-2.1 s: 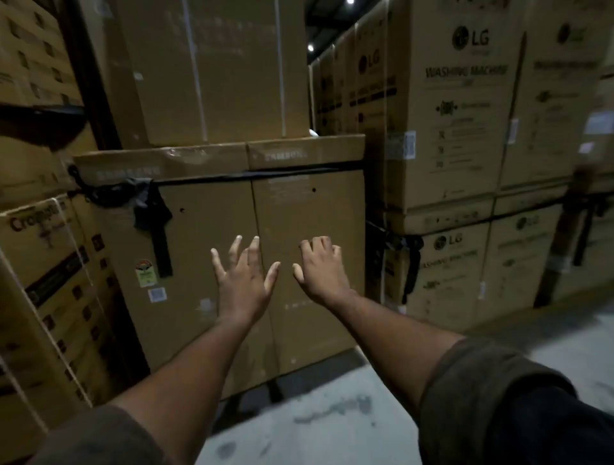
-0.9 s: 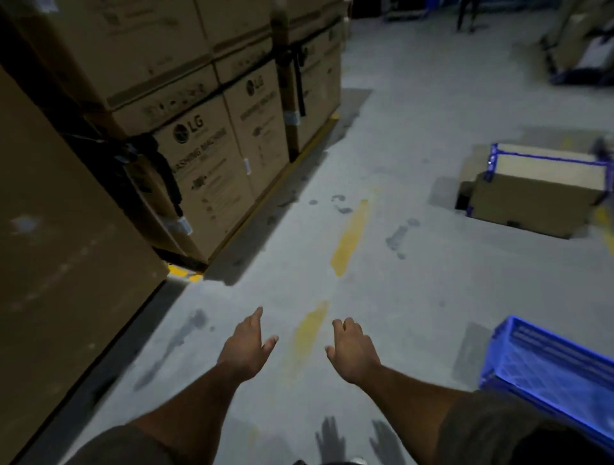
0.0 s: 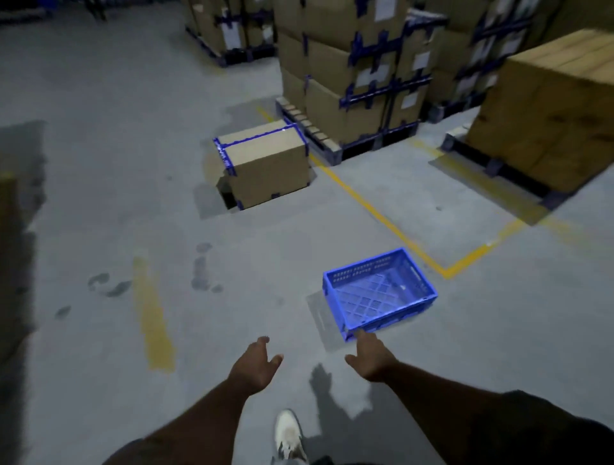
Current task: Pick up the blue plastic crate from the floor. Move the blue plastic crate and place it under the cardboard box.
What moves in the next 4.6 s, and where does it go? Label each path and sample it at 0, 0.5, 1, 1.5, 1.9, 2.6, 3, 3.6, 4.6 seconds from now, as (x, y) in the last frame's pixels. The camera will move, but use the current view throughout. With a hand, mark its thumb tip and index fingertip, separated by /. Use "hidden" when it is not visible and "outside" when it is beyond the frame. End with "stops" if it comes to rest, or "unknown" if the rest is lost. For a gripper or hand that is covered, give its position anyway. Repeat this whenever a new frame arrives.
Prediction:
blue plastic crate: (379, 293) (379, 293) (379, 293) (379, 293) (379, 293) (379, 293) (375, 289) (379, 247) (366, 302)
left hand: (281, 353)/(266, 340) (336, 299)/(329, 298) (382, 254)/(373, 253) (374, 245)/(358, 240) (386, 245)/(370, 243) (358, 293)/(348, 292) (348, 295)/(343, 295) (347, 250)/(339, 250) (356, 377)/(345, 382)
right hand: (347, 354)/(358, 333) (375, 308)/(390, 296) (417, 273)/(425, 269) (427, 245)/(431, 242) (419, 237)/(422, 239) (409, 275)/(414, 272) (413, 275)/(414, 273) (418, 227)/(426, 224) (383, 232)/(380, 229)

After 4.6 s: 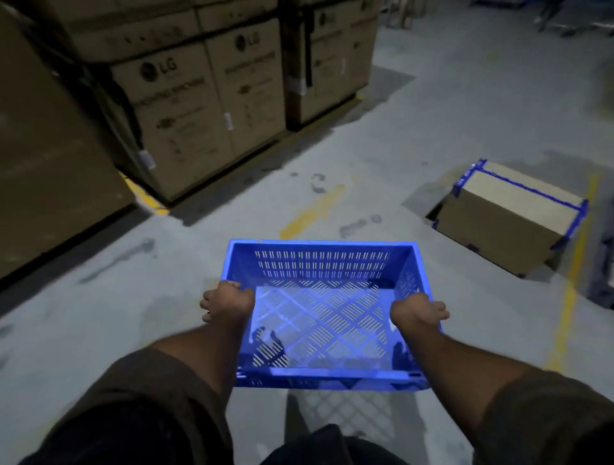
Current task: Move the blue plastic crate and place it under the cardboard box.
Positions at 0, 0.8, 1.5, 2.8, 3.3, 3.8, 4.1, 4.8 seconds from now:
blue plastic crate: (328, 314) (134, 335) outside outside outside (7, 312) (10, 306) (10, 303)
left hand: (244, 295)/(240, 290) outside outside outside outside outside outside (7, 331)/(5, 333)
right hand: (411, 307)/(420, 308) (197, 285)/(217, 274) (49, 268)/(67, 256) outside (9, 284)/(22, 279) (47, 292)/(52, 287) (37, 296)/(48, 289) (28, 316)/(41, 313)

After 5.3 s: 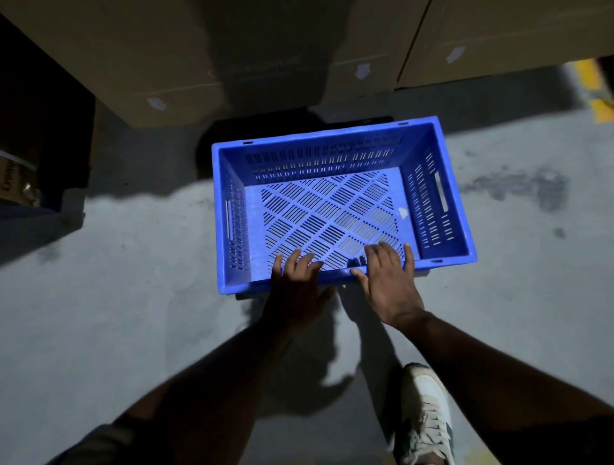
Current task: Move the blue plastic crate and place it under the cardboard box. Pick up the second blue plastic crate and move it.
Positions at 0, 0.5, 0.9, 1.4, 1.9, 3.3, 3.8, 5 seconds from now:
blue plastic crate: (338, 208) (354, 201) (354, 201) (354, 201) (354, 201) hidden hidden hidden
left hand: (333, 288)/(318, 270) (348, 288)/(305, 239) unknown
right hand: (357, 270)/(370, 253) (367, 257)/(384, 226) unknown

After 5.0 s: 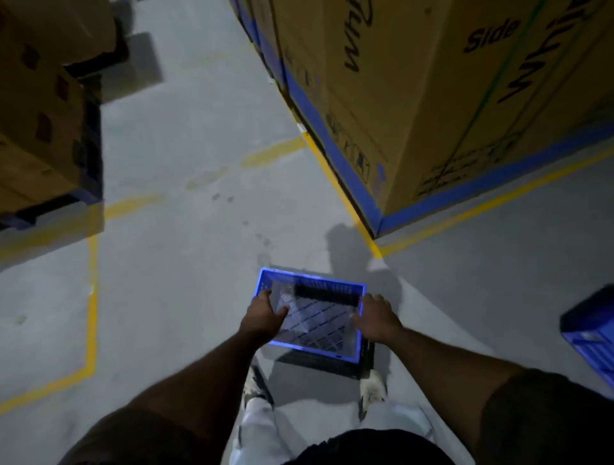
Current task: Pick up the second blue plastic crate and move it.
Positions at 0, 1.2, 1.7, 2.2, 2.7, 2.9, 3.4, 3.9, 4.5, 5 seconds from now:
blue plastic crate with dusty gray bottom: (309, 316) (309, 316) (307, 312) (308, 312) (300, 287) (295, 283) (309, 284) (321, 321) outside outside
left hand: (287, 310)/(272, 296) (277, 313)/(272, 302) (268, 308)/(261, 299) (265, 299)/(258, 290) (247, 257)/(235, 245) (236, 242)/(220, 230) (246, 219)/(232, 205) (284, 229)/(279, 207) (391, 362)/(398, 329) outside
right hand: (350, 314)/(364, 303) (335, 326)/(348, 321) (343, 329)/(351, 326) (345, 333)/(354, 330) (373, 313)/(375, 318) (380, 320)/(386, 325) (407, 343)/(423, 351) (384, 449)/(397, 464) outside outside

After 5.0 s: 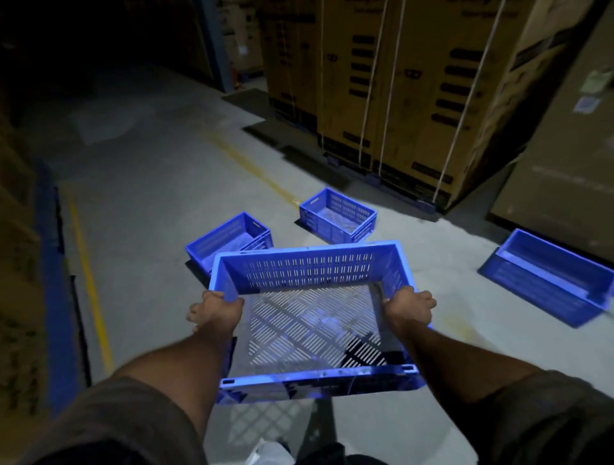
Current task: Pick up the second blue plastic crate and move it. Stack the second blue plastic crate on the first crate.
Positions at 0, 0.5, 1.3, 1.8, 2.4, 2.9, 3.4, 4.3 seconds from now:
blue plastic crate with dusty gray bottom: (315, 322) (356, 262) (458, 232) (513, 212) (541, 202) (538, 233) (544, 235) (547, 237)
left hand: (243, 299)/(221, 298) (310, 230)/(295, 227) (421, 198)/(407, 194) (470, 183)/(456, 180) (497, 182)/(489, 181) (495, 211)/(497, 208) (498, 219)/(502, 217) (524, 247)/(527, 245)
right hand: (388, 298)/(409, 299) (430, 269)/(451, 275) (529, 259)/(548, 269) (583, 235)/(601, 244) (602, 226)/outside (581, 259)/(593, 267) (585, 259)/(596, 262) (539, 255)/(546, 253)

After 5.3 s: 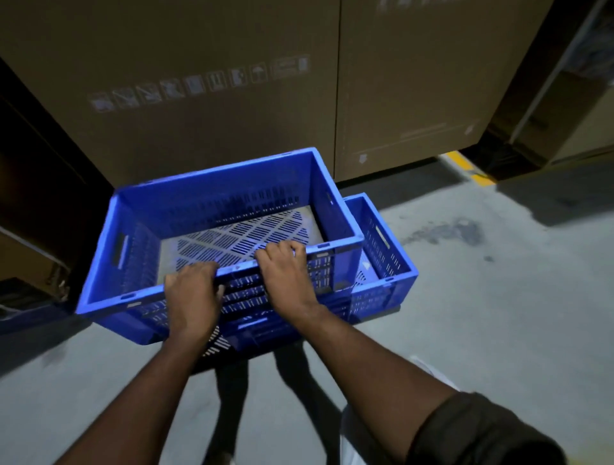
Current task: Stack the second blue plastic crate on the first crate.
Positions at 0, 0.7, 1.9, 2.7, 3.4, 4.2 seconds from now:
blue plastic crate with dusty gray bottom: (225, 244) (265, 238) (304, 231) (319, 223) stops
left hand: (218, 288)/(216, 283) (245, 281)/(231, 268) (284, 275)/(276, 265) (321, 258)/(300, 244) (312, 241)/(281, 211) (291, 241)/(263, 218)
right hand: (272, 276)/(261, 263) (313, 265)/(301, 251) (354, 269)/(338, 245) (342, 249)/(352, 232) (325, 226)/(345, 202) (319, 233)/(324, 246)

